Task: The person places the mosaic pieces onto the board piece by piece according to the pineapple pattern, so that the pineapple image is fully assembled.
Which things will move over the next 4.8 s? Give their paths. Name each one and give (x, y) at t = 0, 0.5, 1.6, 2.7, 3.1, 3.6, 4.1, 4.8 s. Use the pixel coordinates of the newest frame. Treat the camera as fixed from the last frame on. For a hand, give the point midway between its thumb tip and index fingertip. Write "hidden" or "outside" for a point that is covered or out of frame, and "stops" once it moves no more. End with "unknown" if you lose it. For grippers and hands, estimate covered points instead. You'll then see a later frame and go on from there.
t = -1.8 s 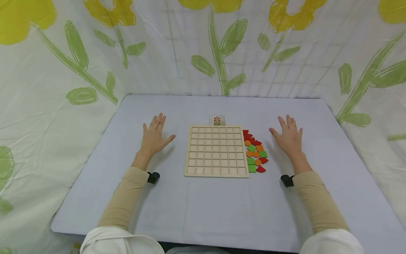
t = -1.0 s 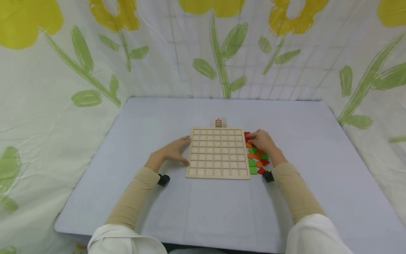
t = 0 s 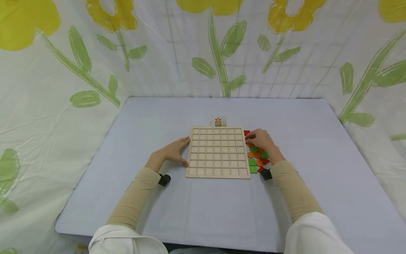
red triangle tile: (248, 138) (250, 134) (246, 131) (229, 132) (222, 133) (218, 136) stops
right hand: (244, 139) (243, 135) (242, 131) (226, 132) (219, 133) (214, 136) stops

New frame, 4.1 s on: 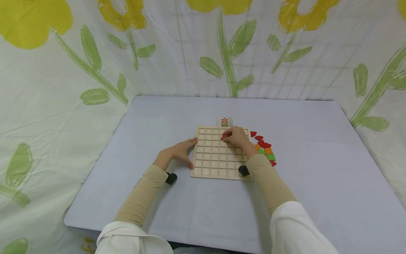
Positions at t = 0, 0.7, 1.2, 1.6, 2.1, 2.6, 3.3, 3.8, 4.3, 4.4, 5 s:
red quarter-circle tile: (253, 133) (253, 133) (253, 133) (253, 133) (253, 133) (254, 133) (255, 130) (251, 129) (241, 132) (239, 132) (229, 137)
right hand: (220, 137) (220, 137) (221, 135) (223, 134) (247, 129) (250, 133) (252, 129) (247, 130) (239, 133) (236, 133) (227, 138)

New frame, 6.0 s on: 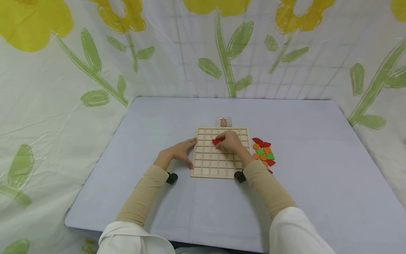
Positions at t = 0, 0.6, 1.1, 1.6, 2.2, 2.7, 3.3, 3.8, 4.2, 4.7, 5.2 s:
right hand: (213, 142) (213, 142) (214, 142) (229, 139) (262, 147) (266, 148) (268, 149) (269, 148) (270, 148) (269, 147) (262, 145)

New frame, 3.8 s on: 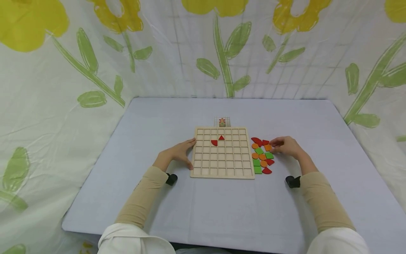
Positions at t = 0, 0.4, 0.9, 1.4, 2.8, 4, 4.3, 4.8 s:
orange square tile: (268, 147) (268, 147) (268, 145) (261, 143) (232, 139) (222, 142) stops
right hand: (268, 147) (268, 148) (267, 146) (260, 144) (230, 140) (221, 141) (222, 141) (234, 136)

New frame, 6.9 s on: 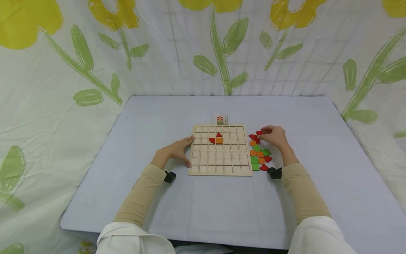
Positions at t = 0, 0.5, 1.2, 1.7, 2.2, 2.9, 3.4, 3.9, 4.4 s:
red quarter-circle tile: (259, 133) (245, 134) (229, 140) stops
right hand: (257, 133) (243, 135) (226, 141) (225, 141) (225, 141) (225, 141) (241, 133) (250, 137) (247, 132)

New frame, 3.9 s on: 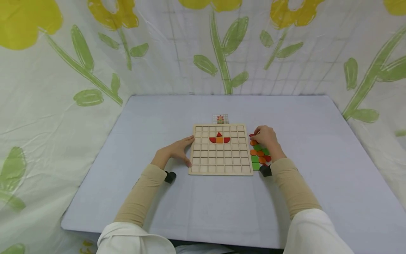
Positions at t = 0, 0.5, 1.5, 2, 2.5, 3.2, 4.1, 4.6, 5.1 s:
red quarter-circle tile: (252, 135) (250, 130) (232, 138) (226, 139) (221, 141) (213, 147) stops
right hand: (251, 137) (248, 132) (230, 138) (224, 139) (218, 141) (211, 148) (210, 147) (220, 142) (245, 140)

